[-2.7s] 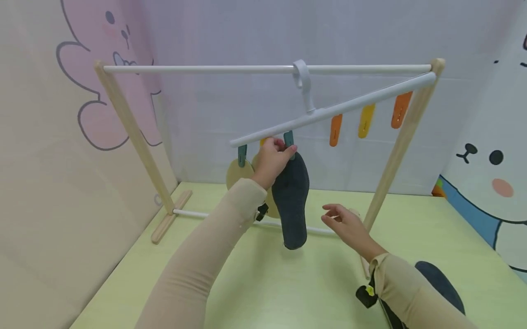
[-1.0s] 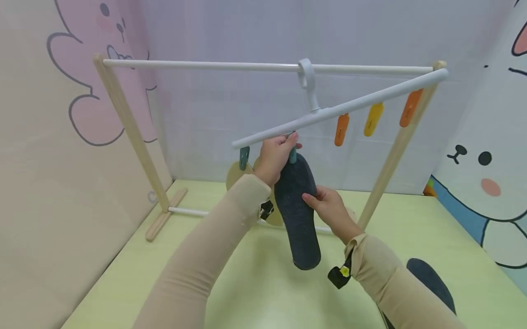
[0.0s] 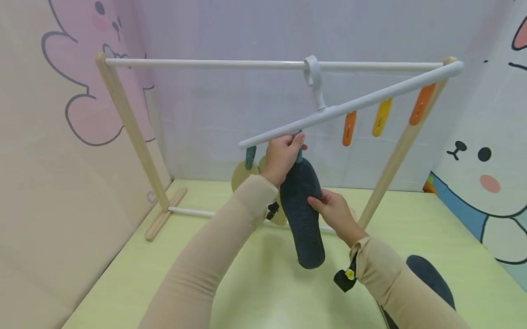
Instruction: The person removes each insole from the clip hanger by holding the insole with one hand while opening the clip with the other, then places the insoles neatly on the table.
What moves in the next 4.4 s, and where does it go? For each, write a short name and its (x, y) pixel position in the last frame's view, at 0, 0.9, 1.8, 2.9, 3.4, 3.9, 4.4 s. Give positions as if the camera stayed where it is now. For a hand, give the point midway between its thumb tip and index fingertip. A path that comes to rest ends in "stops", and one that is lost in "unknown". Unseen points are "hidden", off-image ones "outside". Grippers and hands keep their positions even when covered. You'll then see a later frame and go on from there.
dark blue insole: (303, 212) (302, 216) (308, 224) (315, 237) (323, 241) (335, 251) (347, 260)
right hand: (307, 199) (305, 203) (312, 212) (319, 222) (328, 225) (339, 231) (351, 238)

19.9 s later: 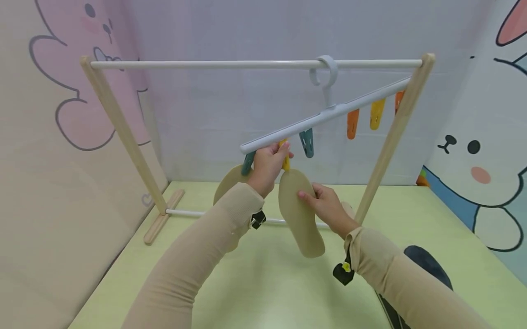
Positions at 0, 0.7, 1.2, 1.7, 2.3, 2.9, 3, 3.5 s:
beige insole: (300, 212) (308, 216) (315, 220) (322, 224) (340, 232) (358, 245) (361, 249) (379, 258)
right hand: (298, 194) (306, 197) (314, 202) (324, 206) (338, 209) (352, 217) (355, 215) (373, 227)

